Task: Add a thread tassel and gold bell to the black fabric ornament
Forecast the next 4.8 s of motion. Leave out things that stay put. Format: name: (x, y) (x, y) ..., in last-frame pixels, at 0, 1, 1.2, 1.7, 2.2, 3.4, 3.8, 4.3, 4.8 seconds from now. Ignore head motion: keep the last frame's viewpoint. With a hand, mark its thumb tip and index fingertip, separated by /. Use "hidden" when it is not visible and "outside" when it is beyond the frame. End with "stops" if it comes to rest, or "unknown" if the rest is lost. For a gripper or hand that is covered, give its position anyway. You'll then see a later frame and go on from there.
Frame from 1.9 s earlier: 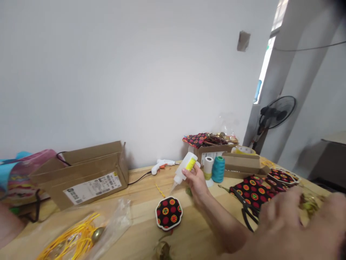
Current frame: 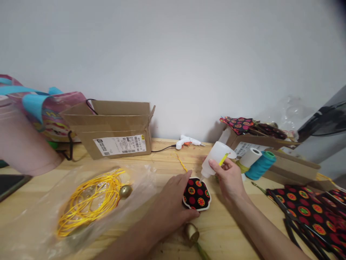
white glue squeeze bottle with yellow label: (215, 160) (213, 160) (213, 160) (212, 161) (212, 161) (231, 179) (226, 178) (229, 172) (236, 169)
right hand: (209, 160)/(210, 155) (205, 164)/(207, 158) (205, 165)/(207, 159) (204, 165)/(208, 159) (205, 166)/(208, 159) (236, 175)/(223, 166) (230, 168)/(217, 163) (232, 161)/(222, 160) (241, 157)/(231, 155)

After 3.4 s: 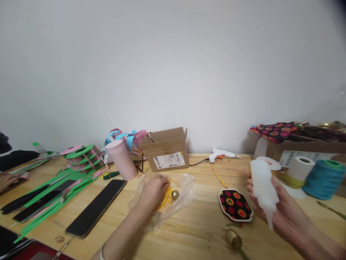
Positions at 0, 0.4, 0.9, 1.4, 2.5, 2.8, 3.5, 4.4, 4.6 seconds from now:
white glue squeeze bottle with yellow label: (264, 188) (261, 187) (265, 182) (273, 179) (273, 179) (273, 179) (279, 176) (272, 179) (272, 179)
left hand: (168, 184)/(171, 188) (173, 182)/(174, 186) (235, 191)/(235, 198) (238, 191)/(241, 194) (238, 200)/(244, 194) (236, 198)/(241, 188) unknown
right hand: (266, 183)/(255, 175) (263, 178)/(249, 173) (267, 171)/(254, 170) (277, 166)/(263, 164) (279, 167)/(262, 165) (277, 167)/(262, 165) (286, 171)/(266, 160) (275, 176)/(260, 163) (277, 176)/(260, 164)

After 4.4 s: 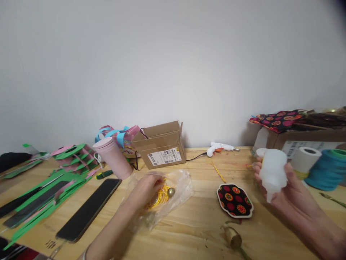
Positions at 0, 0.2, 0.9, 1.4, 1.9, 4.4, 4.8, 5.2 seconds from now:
white glue squeeze bottle with yellow label: (273, 171) (273, 171) (274, 171) (273, 168) (249, 159) (243, 170) (259, 163) (260, 162)
left hand: (162, 184)/(164, 186) (162, 183)/(162, 188) (166, 181)/(161, 187) (162, 179)/(161, 185) (145, 162)/(145, 177) unknown
right hand: (277, 168)/(261, 155) (278, 168)/(261, 156) (279, 163)/(262, 155) (279, 161)/(266, 156) (247, 154)/(243, 154) (235, 173)/(237, 167) (259, 158)/(257, 158) (265, 156)/(260, 157)

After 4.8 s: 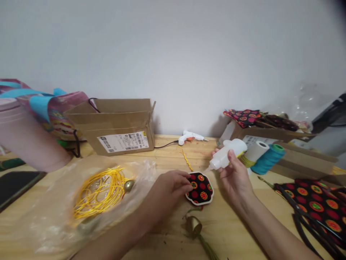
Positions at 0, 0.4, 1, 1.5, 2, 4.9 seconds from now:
white glue squeeze bottle with yellow label: (227, 155) (228, 154) (231, 154) (232, 154) (267, 147) (226, 160)
left hand: (192, 185)/(197, 189) (195, 181)/(200, 183) (191, 185)/(199, 180) (189, 200)/(198, 185) (190, 202)/(200, 182) (106, 153)/(116, 153)
right hand: (228, 150)/(226, 149) (234, 148)/(229, 149) (237, 147)/(229, 149) (236, 148)/(229, 148) (280, 141)/(266, 135) (224, 160)/(222, 153)

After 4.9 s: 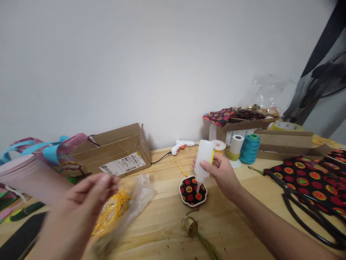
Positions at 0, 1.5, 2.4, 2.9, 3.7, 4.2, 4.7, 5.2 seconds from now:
white glue squeeze bottle with yellow label: (204, 161) (205, 169) (205, 171) (209, 166) (218, 161) (221, 159) stops
left hand: (105, 180)/(114, 178) (189, 210)/(193, 217) (189, 210)/(190, 217) (189, 211)/(190, 217) (189, 198)/(192, 200) (199, 192)/(203, 195) (193, 197)/(202, 190) (195, 202)/(204, 195)
right hand: (200, 162)/(201, 156) (198, 178)/(200, 171) (198, 178)/(201, 171) (204, 170)/(205, 163) (220, 153)/(214, 149) (225, 149)/(218, 146) stops

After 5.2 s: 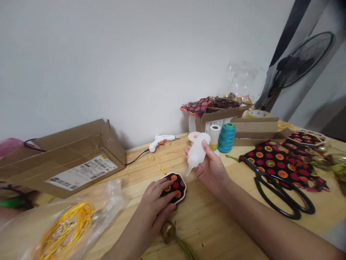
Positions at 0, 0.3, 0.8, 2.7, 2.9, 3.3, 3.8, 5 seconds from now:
white glue squeeze bottle with yellow label: (197, 152) (198, 152) (198, 153) (189, 159) (185, 161) (185, 158) (169, 162) (170, 171)
left hand: (172, 203)/(182, 194) (172, 202)/(183, 194) (165, 203)/(175, 191) (126, 210)/(126, 216) (162, 199)/(165, 204) (159, 201)/(162, 203) (154, 199)/(159, 201) (158, 202)/(163, 204)
right hand: (202, 140)/(195, 139) (202, 141)/(196, 140) (202, 142)/(194, 141) (189, 150)/(186, 150) (181, 160)/(181, 156) (177, 161)/(181, 154) (161, 167)/(167, 159) (162, 182)/(167, 170)

